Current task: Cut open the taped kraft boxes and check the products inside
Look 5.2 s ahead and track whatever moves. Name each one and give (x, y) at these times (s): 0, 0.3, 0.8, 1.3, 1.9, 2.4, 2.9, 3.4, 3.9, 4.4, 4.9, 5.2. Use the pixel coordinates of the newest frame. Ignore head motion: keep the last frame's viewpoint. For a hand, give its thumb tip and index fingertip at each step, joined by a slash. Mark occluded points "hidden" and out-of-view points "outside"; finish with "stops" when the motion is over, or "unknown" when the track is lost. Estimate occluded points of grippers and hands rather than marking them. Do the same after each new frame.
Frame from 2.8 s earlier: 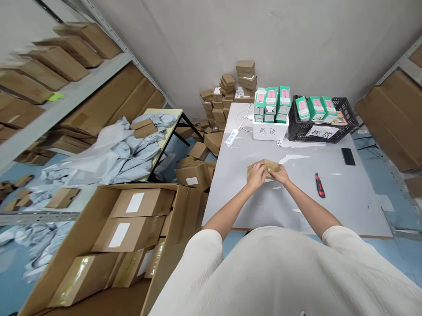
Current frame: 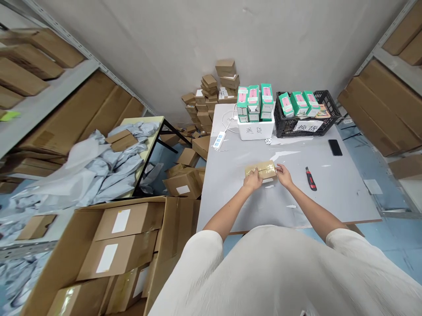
small taped kraft box: (261, 172) (252, 170) (252, 169) (260, 164) (260, 169) (261, 172) (258, 173) (260, 172) (261, 174) (262, 175) stops
red and black utility knife: (311, 179) (311, 179) (311, 179) (311, 179) (311, 179) (310, 176) (308, 176) (302, 171) (269, 170) (262, 170) stops
left hand: (261, 178)/(257, 170) (260, 170)/(253, 167) (243, 173)/(247, 167) (261, 171)/(259, 165) (250, 174)/(248, 166) (249, 177)/(247, 168) (248, 176)/(245, 169) (249, 176)/(246, 169) (254, 177)/(250, 169) (254, 178)/(253, 168) stops
right hand: (277, 172)/(275, 164) (266, 171)/(263, 162) (259, 173)/(260, 164) (270, 170)/(269, 158) (279, 175)/(275, 171) (303, 181)/(301, 178) (304, 182)/(310, 178) (302, 173)/(299, 173) (272, 172)/(269, 171) (265, 171)/(263, 170) stops

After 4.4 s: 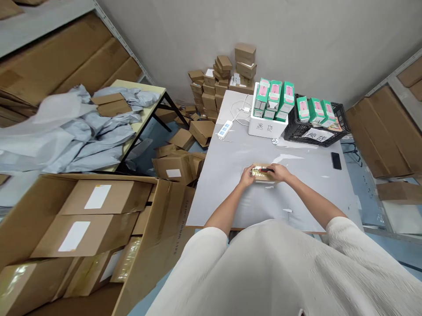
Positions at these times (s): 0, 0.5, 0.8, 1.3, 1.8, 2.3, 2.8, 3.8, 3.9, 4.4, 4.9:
red and black utility knife: (268, 170) (267, 169) (267, 169) (265, 169) (267, 171) (268, 171) (267, 170) (268, 170) (269, 171) (276, 172) (285, 174)
left hand: (255, 176)/(255, 166) (256, 176)/(256, 167) (255, 176)/(256, 167) (255, 176)/(255, 167) (254, 176)/(255, 166) (255, 177)/(255, 167) (255, 176)/(255, 167) (255, 176)/(254, 167) (255, 176)/(254, 167) (254, 177)/(254, 167) (261, 179)/(264, 171)
right hand: (269, 172)/(266, 171) (270, 171)/(267, 171) (269, 170)/(267, 171) (268, 170)/(267, 171) (269, 172)/(268, 173) (270, 172)/(267, 172) (269, 171)/(267, 172) (272, 172)/(271, 172) (272, 171)/(271, 173) (278, 172)/(275, 172) (286, 175)/(284, 176)

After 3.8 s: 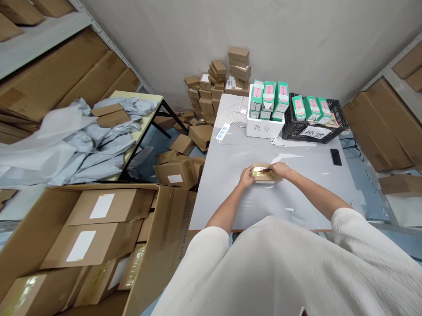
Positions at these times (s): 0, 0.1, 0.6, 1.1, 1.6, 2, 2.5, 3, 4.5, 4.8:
red and black utility knife: (268, 170) (268, 171) (274, 171) (283, 173) (289, 174) (290, 175) (288, 177) (285, 174) (287, 176) (291, 182)
left hand: (255, 177)/(254, 168) (255, 177)/(254, 168) (254, 177)/(254, 168) (261, 179)/(264, 171) (266, 183)/(267, 175) (265, 184)/(266, 175) (262, 183)/(265, 174) (261, 183)/(265, 175) (269, 184)/(273, 176) (269, 183)/(273, 177)
right hand: (272, 171)/(271, 172) (272, 171)/(271, 172) (278, 172)/(275, 172) (286, 174)/(284, 175) (293, 175)/(290, 175) (295, 176)/(292, 177) (290, 180)/(290, 182) (288, 177)/(286, 177) (286, 180)/(289, 181) (286, 183)/(289, 185)

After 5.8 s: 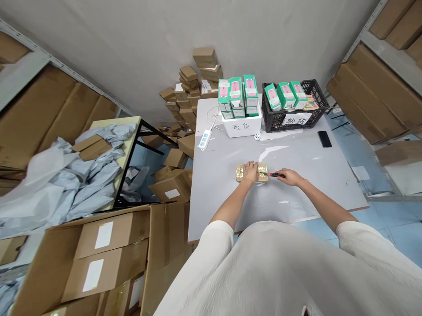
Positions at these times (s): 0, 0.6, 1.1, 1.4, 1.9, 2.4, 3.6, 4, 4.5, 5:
small taped kraft box: (253, 173) (252, 172) (252, 173) (252, 173) (252, 173) (253, 174) (250, 172) (244, 172) stops
red and black utility knife: (278, 176) (276, 174) (277, 174) (277, 173) (282, 169) (261, 163) (267, 168) (269, 169) stops
left hand: (257, 173)/(257, 164) (257, 170)/(257, 163) (257, 172)/(258, 164) (255, 173)/(258, 163) (257, 172)/(257, 164) (250, 179)/(250, 171) (261, 185)/(253, 169) (241, 186)/(248, 173) (249, 181)/(253, 169) (250, 182)/(253, 175)
right hand: (277, 177)/(274, 174) (276, 177)/(274, 173) (277, 176)/(275, 171) (277, 176)/(275, 170) (283, 172)/(282, 167) (261, 167)/(260, 165) (266, 171)/(268, 170) (269, 171)/(268, 171) (272, 170)/(273, 171) (271, 173)/(270, 173)

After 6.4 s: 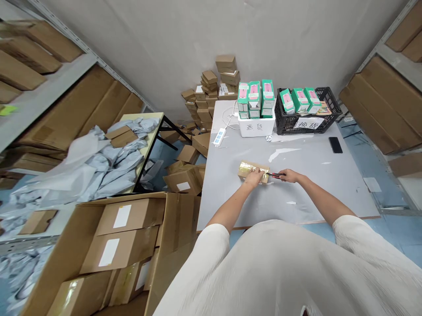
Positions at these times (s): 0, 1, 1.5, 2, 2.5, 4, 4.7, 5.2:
left hand: (258, 181)/(263, 175) (258, 181)/(263, 175) (259, 181)/(263, 175) (258, 181)/(264, 175) (259, 181)/(263, 174) (263, 182)/(265, 175) (262, 183)/(263, 174) (257, 173)/(258, 167)

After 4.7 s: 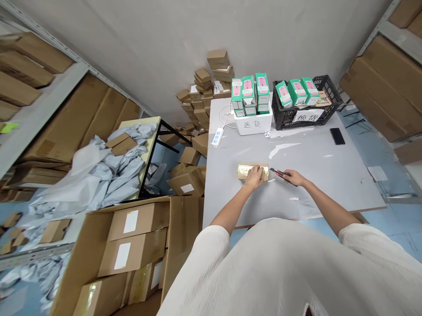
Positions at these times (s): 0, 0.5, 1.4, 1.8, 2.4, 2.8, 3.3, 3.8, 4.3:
small taped kraft box: (253, 172) (253, 173) (253, 172) (253, 172) (251, 173) (251, 174) (255, 173) (262, 175) (264, 175)
red and black utility knife: (282, 175) (279, 175) (277, 172) (283, 165) (300, 166) (300, 167) stops
left hand: (263, 180)/(264, 172) (257, 171)/(259, 165) (258, 170)/(260, 162) (259, 171)/(259, 164) (258, 178)/(260, 171) (258, 179)/(259, 171) (244, 178)/(241, 167) (250, 181)/(247, 169) (251, 183)/(252, 177)
right hand: (281, 177)/(282, 177) (279, 176)/(276, 172) (278, 175)/(275, 169) (284, 169)/(283, 165) (298, 172)/(301, 169) (297, 173)/(301, 170) (270, 170)/(268, 163) (275, 173)/(273, 164) (277, 163)/(274, 161)

